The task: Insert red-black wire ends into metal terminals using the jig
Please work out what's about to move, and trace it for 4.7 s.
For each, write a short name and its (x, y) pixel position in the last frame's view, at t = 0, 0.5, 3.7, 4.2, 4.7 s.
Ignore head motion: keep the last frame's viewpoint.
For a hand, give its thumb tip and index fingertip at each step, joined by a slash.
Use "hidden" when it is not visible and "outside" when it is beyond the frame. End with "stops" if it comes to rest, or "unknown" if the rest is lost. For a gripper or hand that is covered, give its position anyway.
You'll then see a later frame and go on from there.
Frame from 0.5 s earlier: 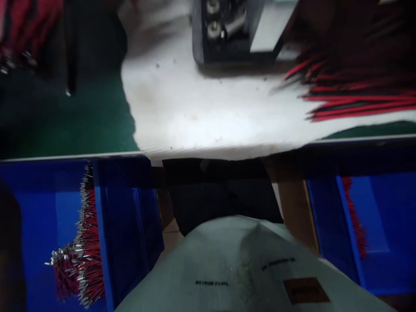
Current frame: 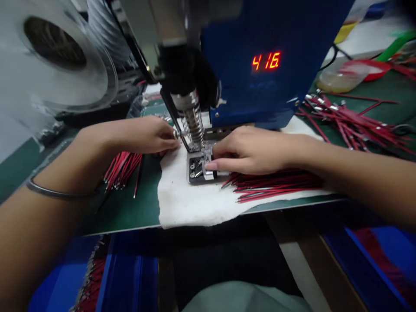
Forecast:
metal jig with black base: (202, 167) (200, 168) (202, 169) (207, 167) (212, 166)
metal feeder rod with adjustment knob: hidden hidden (183, 135) (187, 134) (192, 133)

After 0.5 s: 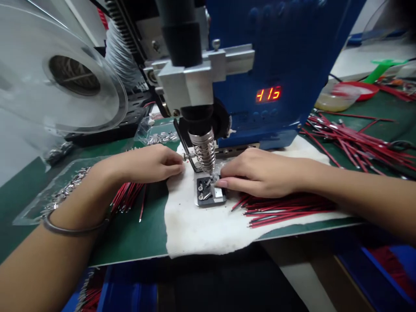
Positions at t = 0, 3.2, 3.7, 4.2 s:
metal jig with black base: (209, 189) (210, 189) (215, 187) (220, 185)
metal feeder rod with adjustment knob: hidden (190, 154) (195, 153) (199, 153)

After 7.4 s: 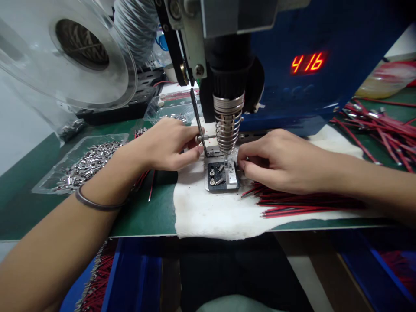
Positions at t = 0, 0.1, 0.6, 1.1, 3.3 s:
left hand: (200, 148)/(190, 150) (199, 148)/(190, 149) (199, 149)/(188, 150) (199, 149)/(187, 150) (211, 149)/(190, 148)
right hand: (243, 165)/(252, 173) (243, 167)/(254, 174) (239, 171)/(252, 178) (247, 179)/(255, 185) (236, 194)/(250, 185)

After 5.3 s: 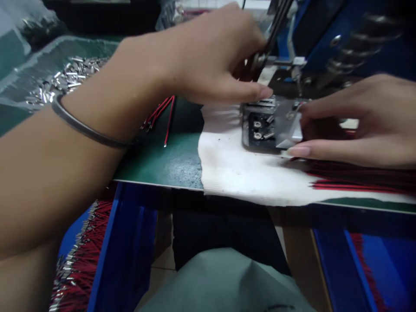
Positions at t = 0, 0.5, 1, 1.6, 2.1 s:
metal feeder rod with adjustment knob: (260, 60) (250, 65) (246, 66) (247, 64) (247, 61)
left hand: (259, 94)/(227, 81) (261, 94)/(225, 85) (262, 90)/(226, 91) (263, 90)/(223, 84) (280, 88)/(214, 82)

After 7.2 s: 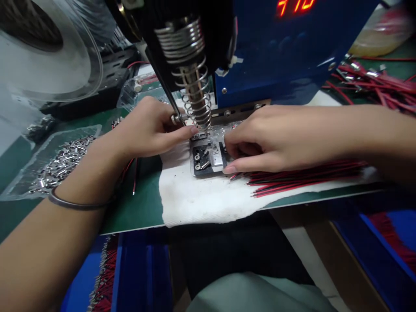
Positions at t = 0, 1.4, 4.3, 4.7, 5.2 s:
left hand: (197, 127)/(163, 134) (193, 129)/(166, 132) (206, 123)/(176, 129) unknown
right hand: (223, 172)/(239, 160) (225, 170)/(240, 162) (225, 171)/(241, 150) unknown

